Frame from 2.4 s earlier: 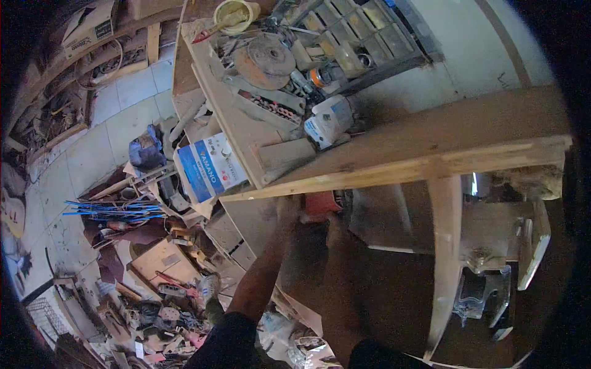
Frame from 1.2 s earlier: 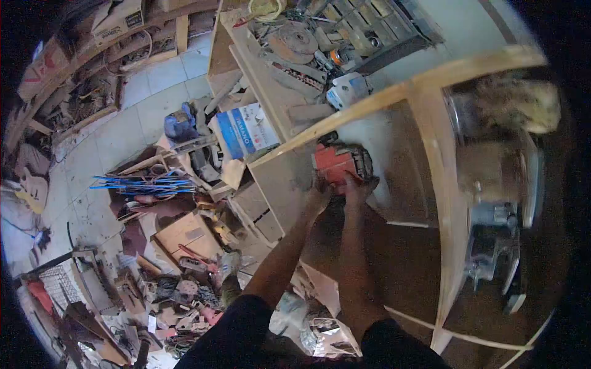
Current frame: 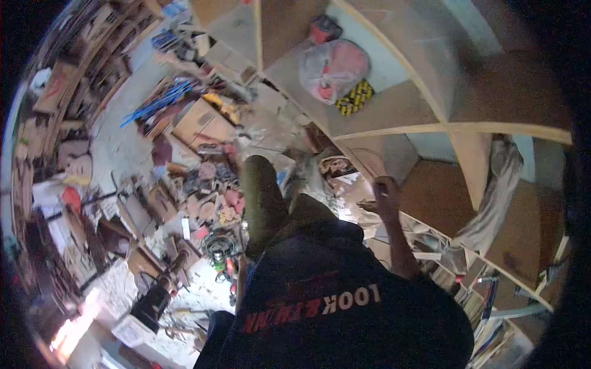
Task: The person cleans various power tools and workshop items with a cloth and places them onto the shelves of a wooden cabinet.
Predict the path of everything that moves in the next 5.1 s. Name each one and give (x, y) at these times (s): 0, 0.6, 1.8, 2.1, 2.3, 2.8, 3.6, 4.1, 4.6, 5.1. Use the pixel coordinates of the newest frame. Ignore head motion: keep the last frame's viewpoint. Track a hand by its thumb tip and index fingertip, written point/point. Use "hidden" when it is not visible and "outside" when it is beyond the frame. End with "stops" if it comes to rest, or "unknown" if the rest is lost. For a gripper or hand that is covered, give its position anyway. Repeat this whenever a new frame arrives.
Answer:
gray-beige cloth: (496, 192) (509, 192) (314, 203) (279, 200) (229, 196) (187, 171) (246, 150) (157, 175) (142, 187) (145, 211)
tool with yellow and black striped base: (224, 217) (224, 217) (218, 195) (208, 213) (202, 209) (150, 237) (161, 199) (136, 203) (142, 176) (137, 201)
left hand: (239, 246)/(240, 245) (243, 266)/(246, 267) (226, 193)/(218, 193) (207, 214)/(211, 215) (181, 223)/(191, 225) (125, 239)/(142, 241) (138, 211)/(100, 213) (191, 193)/(192, 172) (186, 199)/(186, 182) (150, 188)/(162, 167)
right hand: (377, 182)/(380, 178) (509, 193)/(517, 188) (308, 196)/(313, 192) (268, 190)/(272, 189) (221, 195)/(221, 190) (196, 184)/(187, 170) (219, 109)/(214, 103) (167, 202)/(171, 168) (168, 189)/(162, 173) (175, 223)/(171, 208)

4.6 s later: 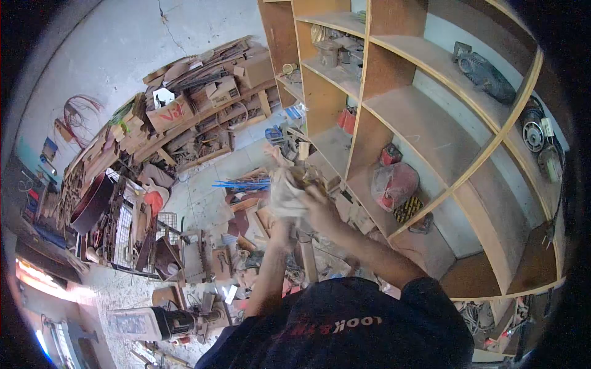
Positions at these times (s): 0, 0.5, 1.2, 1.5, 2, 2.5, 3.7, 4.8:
gray-beige cloth: (288, 193) (283, 206) (300, 225) (324, 256) (315, 185) (323, 189) (288, 209) (289, 209)
tool with yellow and black striped base: (305, 180) (293, 188) (281, 191) (241, 186) (298, 205) (302, 217) (296, 232) (293, 193)
left hand: (296, 223)/(300, 214) (279, 205)/(289, 200) (284, 208)/(291, 202) (244, 192)/(252, 183) (298, 215)/(304, 207) (292, 238)/(297, 229) (292, 232)/(296, 229) (272, 203)/(289, 194)
right hand: (303, 201)/(305, 190) (298, 220)/(300, 211) (304, 225)/(314, 213) (333, 259)/(335, 240) (323, 189)/(323, 179) (325, 200)/(322, 194) (305, 217)/(301, 206) (301, 223)/(297, 213)

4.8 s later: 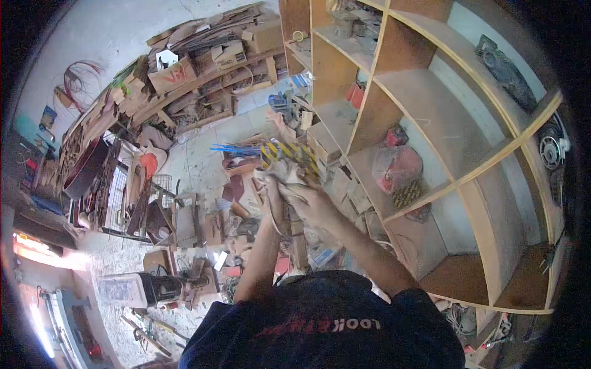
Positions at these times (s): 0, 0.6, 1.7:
gray-beige cloth: (282, 180) (307, 196) (303, 190)
tool with yellow and black striped base: (289, 162) (267, 148) (271, 131)
left hand: (264, 172)/(284, 163) (264, 158)/(271, 151) (257, 138)/(279, 132)
right hand: (294, 195)/(290, 184) (302, 193)/(309, 176) (305, 203)/(315, 182)

